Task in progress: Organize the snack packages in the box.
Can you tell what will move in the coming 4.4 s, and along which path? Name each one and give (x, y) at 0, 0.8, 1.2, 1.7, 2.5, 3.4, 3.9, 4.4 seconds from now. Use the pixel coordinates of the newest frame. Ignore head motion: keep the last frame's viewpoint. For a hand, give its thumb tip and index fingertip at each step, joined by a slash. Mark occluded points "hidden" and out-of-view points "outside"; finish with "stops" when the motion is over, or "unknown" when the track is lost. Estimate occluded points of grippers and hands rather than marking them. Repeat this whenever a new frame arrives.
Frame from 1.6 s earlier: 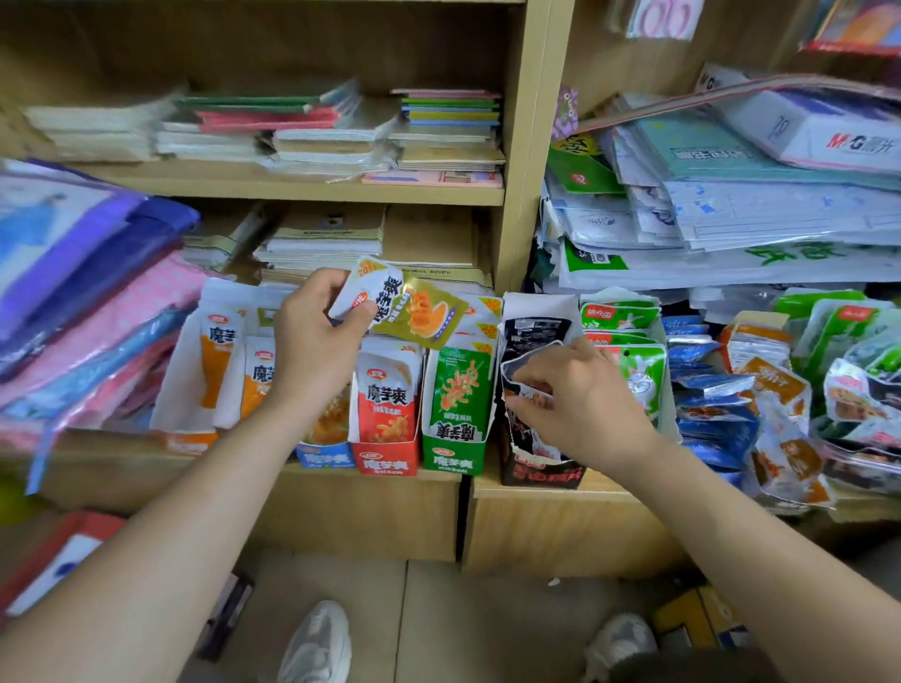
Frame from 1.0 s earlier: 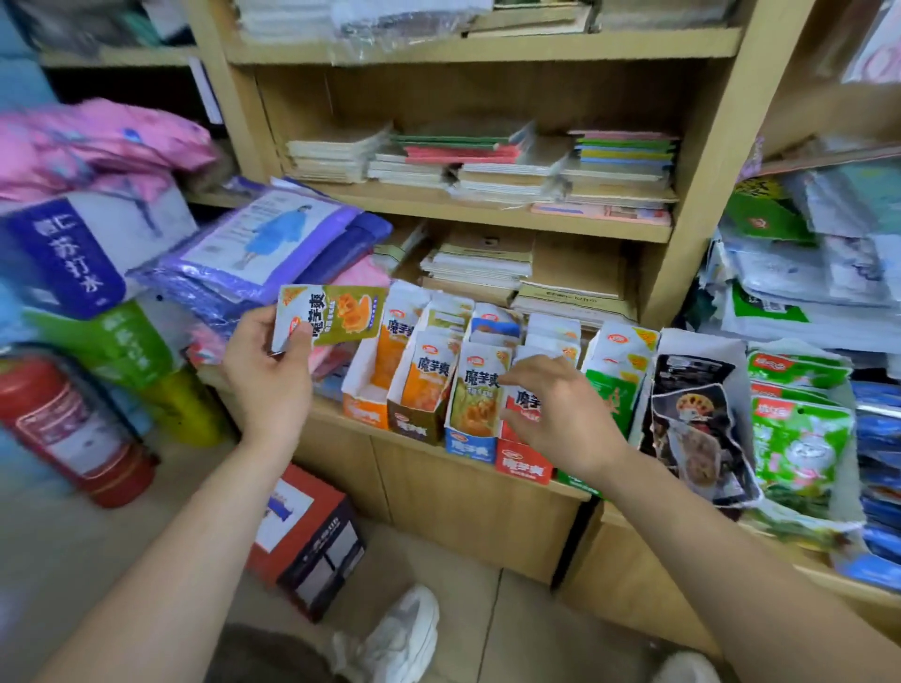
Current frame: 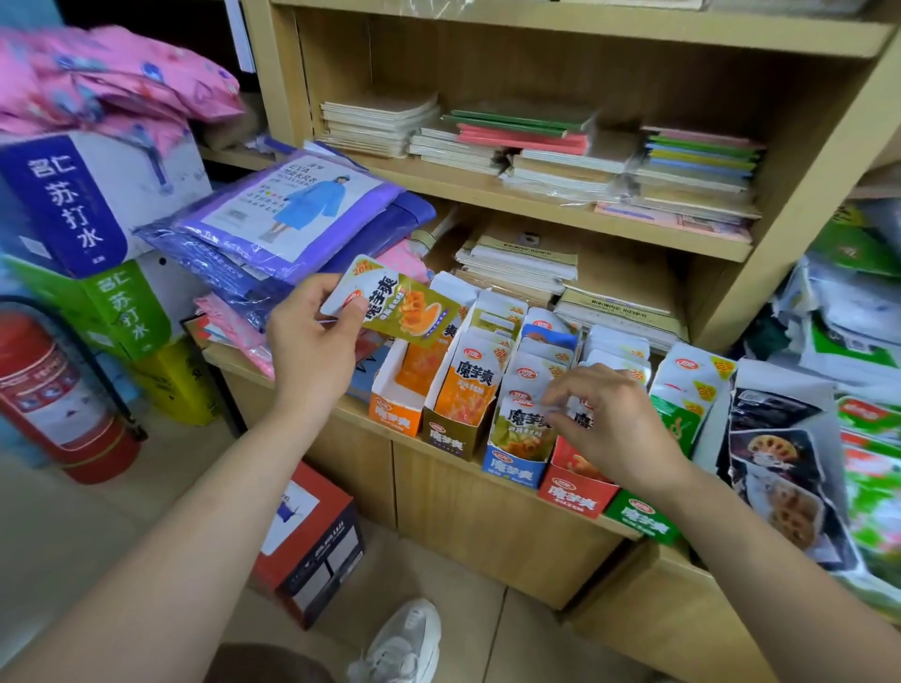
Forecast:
olive-yellow snack packet: (394, 303) (380, 298) (394, 305) (374, 299) (417, 299) (482, 378) stops
orange snack packets: (472, 380) (472, 380) (472, 380) (466, 403) (556, 310) (634, 313) (605, 369) (587, 324)
red snack packet: hidden hidden hidden hidden hidden (549, 326) (592, 342) (642, 361)
left hand: (357, 298)/(356, 287) (354, 293)/(356, 284) (365, 299)/(365, 288) (346, 294)/(346, 285) (384, 299)/(385, 284) (482, 329)/(489, 299) (601, 401)/(588, 364) (590, 352)/(585, 341)
right hand: (545, 417)/(543, 408) (509, 380)/(519, 335) (484, 368)/(493, 326) (482, 410)/(474, 401) (616, 305)/(624, 304) (682, 336)/(697, 339) (658, 349)/(671, 352) (611, 381)/(617, 358)

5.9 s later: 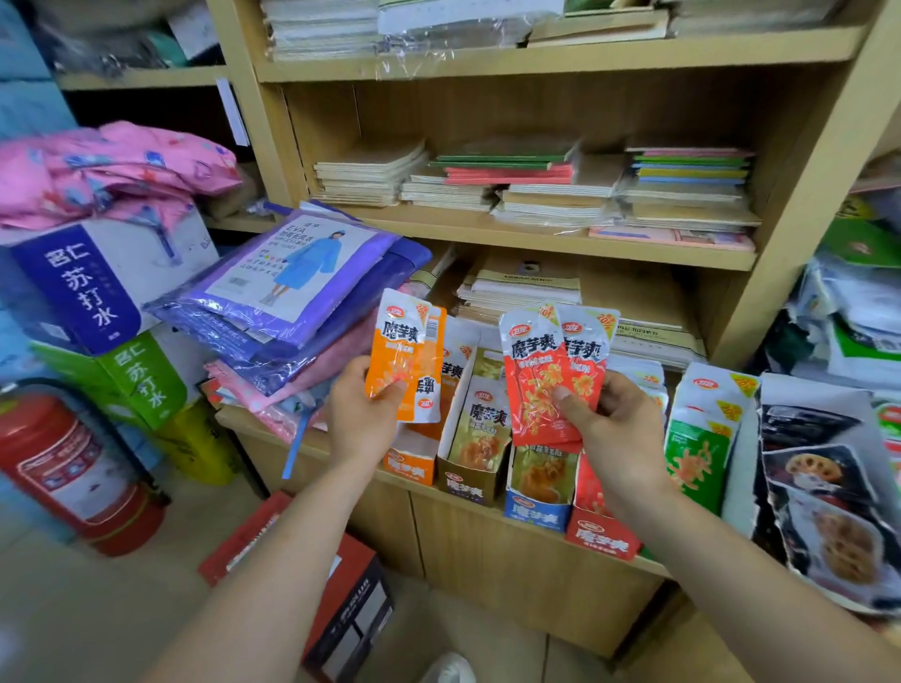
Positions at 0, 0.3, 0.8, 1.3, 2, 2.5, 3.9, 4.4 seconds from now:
orange snack packets: (405, 356) (431, 362) (441, 404) stops
red snack packet: (536, 375) (554, 374) (553, 381) (520, 359) (626, 462) hidden hidden hidden
red snack packet: (587, 363) (607, 363) (602, 364) (634, 361) (784, 347) (634, 453) (618, 461) (618, 461)
left hand: (403, 376)/(395, 366) (408, 371)/(417, 379) (460, 375)/(449, 355) (500, 365)/(498, 358) (612, 450)/(601, 425) (546, 422)/(547, 380) (563, 436)/(565, 383) (542, 487)/(545, 475)
right hand: (558, 386)/(566, 376) (578, 384)/(586, 377) (577, 394)/(584, 380) (633, 366)/(627, 361) (782, 366)/(783, 366) (649, 458)/(668, 453) (606, 448)/(611, 378) (610, 447)/(615, 378)

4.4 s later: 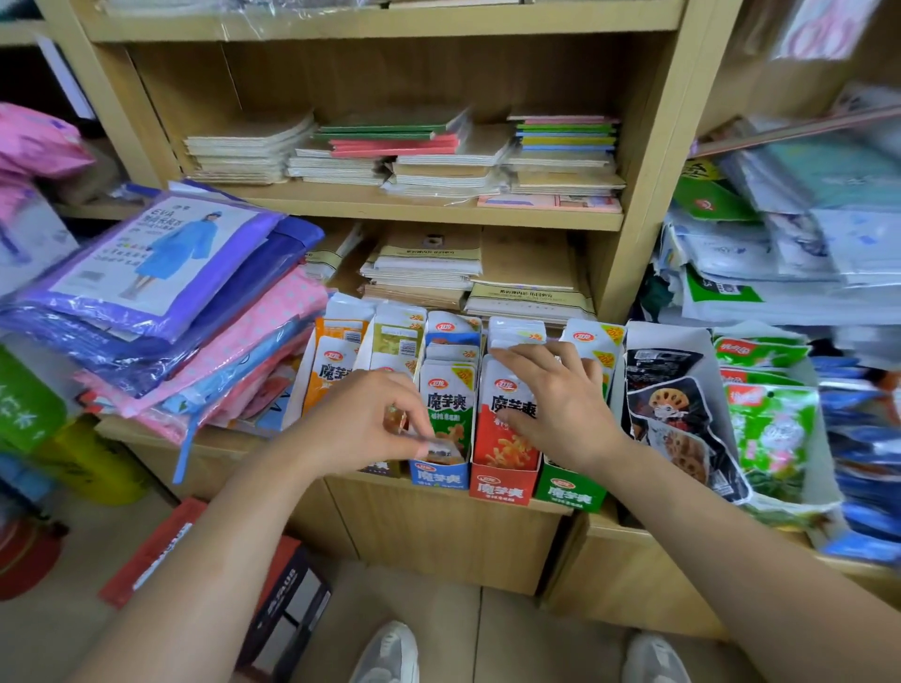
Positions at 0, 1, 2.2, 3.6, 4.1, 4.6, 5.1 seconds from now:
olive-yellow snack packet: (434, 448) (409, 387) (580, 320) (581, 320) (580, 321) (585, 324) (615, 322)
olive-yellow snack packet: (446, 401) hidden (538, 305) (535, 304) (534, 306) (540, 311) (567, 307)
red snack packet: hidden hidden (532, 338) (533, 341) (532, 343) (540, 348) (562, 345)
pair of green snack packets: hidden (433, 434) (433, 434) (423, 418) (436, 429) stops
left hand: (433, 450)/(434, 438) (382, 355)/(383, 352) (442, 395)/(451, 362) (445, 435)/(438, 422) (455, 407)/(454, 352) (443, 404)/(439, 387) (449, 404)/(447, 373)
right hand: (498, 405)/(498, 339) (497, 418)/(494, 347) (571, 342)/(572, 334) (575, 342)/(577, 331) (573, 344)/(575, 333) (578, 346)/(580, 336) (606, 344)/(604, 335)

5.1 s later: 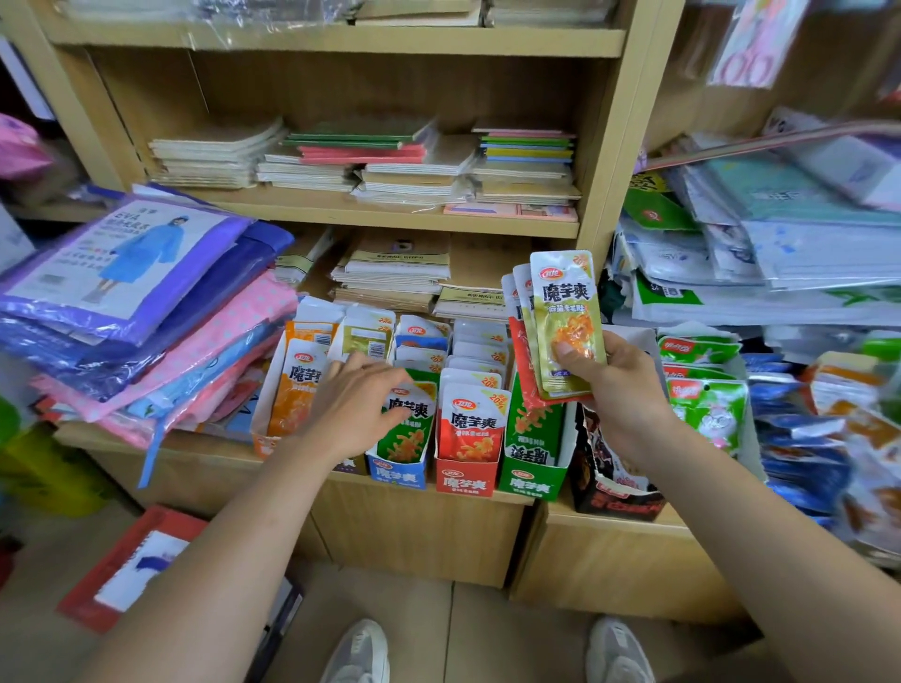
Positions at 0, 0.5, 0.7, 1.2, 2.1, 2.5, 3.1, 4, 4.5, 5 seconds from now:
olive-yellow snack packet: (566, 323) (595, 325) (595, 326) (674, 321) (705, 323) (655, 316) (562, 307) (651, 291) (669, 297) (592, 296)
olive-yellow snack packet: (525, 310) (554, 314) (555, 312) (631, 309) (668, 335) (615, 305) (518, 298) (611, 287) (625, 301) (545, 308)
red snack packet: (520, 345) (542, 344) (542, 343) (616, 342) (650, 355) (601, 342) (516, 341) (591, 319) (602, 329) (514, 329)
pair of green snack packets: (405, 423) (369, 349) (353, 335) (476, 290) (539, 398) (541, 422) (541, 422) (541, 422) hidden hidden
green snack packet: (417, 412) (417, 412) (417, 412) (417, 412) (417, 412) (417, 412) (412, 418) (506, 331) (538, 421) (538, 421)
left hand: (416, 402)/(414, 373) (328, 320)/(323, 352) (299, 315)/(308, 335) (426, 273)/(430, 280) (541, 348)/(543, 338) (478, 320)/(495, 302) (418, 400)/(422, 370) (458, 318)/(454, 305) (531, 346)/(535, 298) (493, 320)/(485, 300)
right hand: (559, 344)/(557, 335) (586, 347)/(585, 339) (585, 346)/(584, 339) (660, 344)/(664, 335) (695, 349)/(697, 338) (642, 341)/(648, 331) (554, 338)/(557, 327) (632, 312)/(637, 311) (655, 326)/(646, 316) (581, 330)/(570, 319)

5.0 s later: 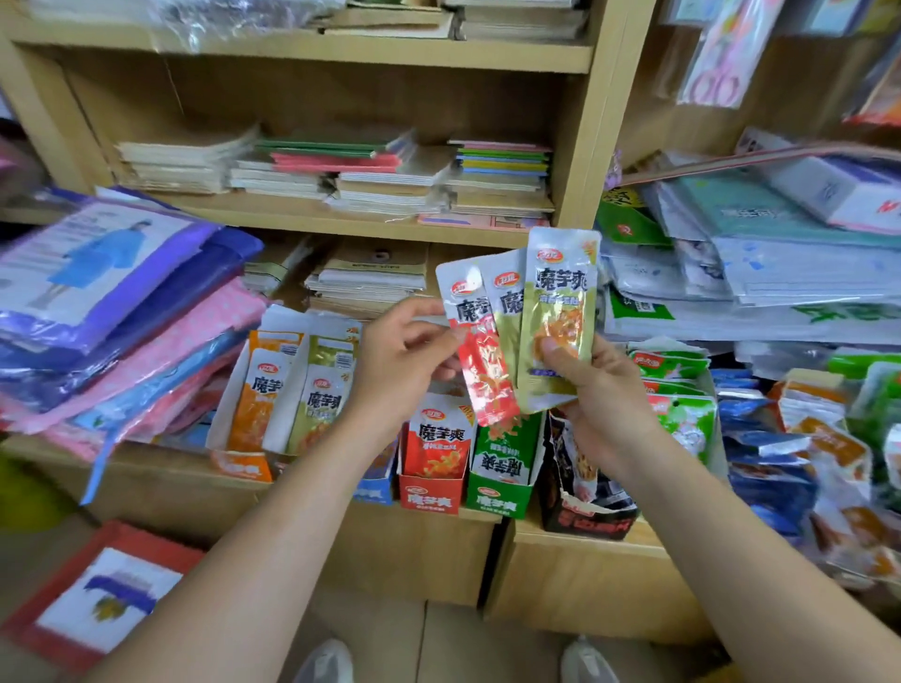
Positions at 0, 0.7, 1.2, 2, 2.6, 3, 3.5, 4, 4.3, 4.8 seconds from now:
olive-yellow snack packet: (558, 310) (553, 325) (523, 327) (241, 335) (314, 408) stops
olive-yellow snack packet: (510, 321) (507, 334) (469, 354) (215, 351) hidden hidden hidden hidden hidden hidden
red snack packet: (477, 342) (437, 432) stops
black lotus-root snack packet: (586, 461) (586, 461) (586, 461) (586, 461) (587, 460) (588, 459) (589, 458) (594, 434) stops
left hand: (455, 333)/(448, 312) (415, 440)/(397, 430) (441, 364)/(429, 327) (216, 351)/(207, 339) (304, 393)/(287, 340) (440, 429)/(455, 365) (439, 405)/(438, 356) (448, 408)/(452, 362) (479, 403)/(485, 363) (706, 517)/(719, 448)
right hand: (544, 344)/(536, 333) (539, 353)/(537, 338) (521, 357)/(508, 348) (367, 414)/(356, 393) (431, 430)/(416, 365) (451, 431)/(444, 381) (591, 497)/(566, 420) (630, 407)/(602, 403) (655, 421)/(642, 419) outside

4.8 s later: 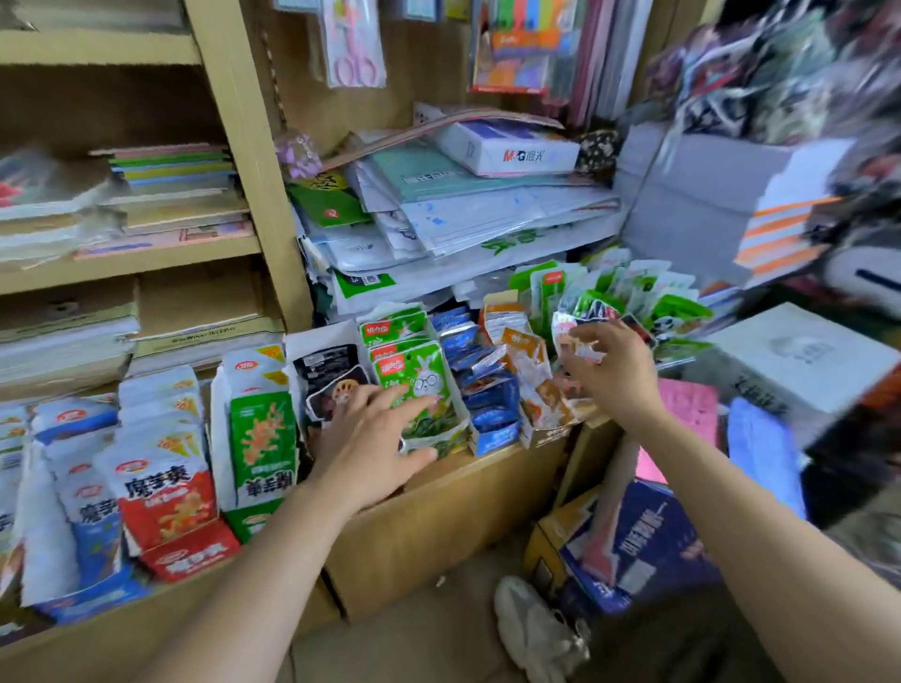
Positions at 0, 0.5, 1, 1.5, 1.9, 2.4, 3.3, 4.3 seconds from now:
bunch of black snack packets: (591, 338) (597, 340) (658, 305) (633, 288) (576, 317) (504, 319) (363, 384) (342, 401)
black lotus-root snack packet: hidden hidden hidden (570, 294) (517, 340) (307, 320) (314, 399) hidden
left hand: (440, 443)/(437, 383) (457, 417)/(439, 388) (555, 370)/(554, 356) (572, 340)/(528, 300) (518, 331)/(502, 314) (281, 320)/(266, 310) (291, 385)/(283, 351) (338, 389)/(330, 370)
right hand: (567, 355)/(572, 335) (596, 360)/(598, 351) (663, 307)/(656, 312) (638, 293)/(628, 291) (579, 316)/(568, 311) (514, 308)/(519, 320) (368, 356)/(377, 364) (370, 457)/(354, 394)

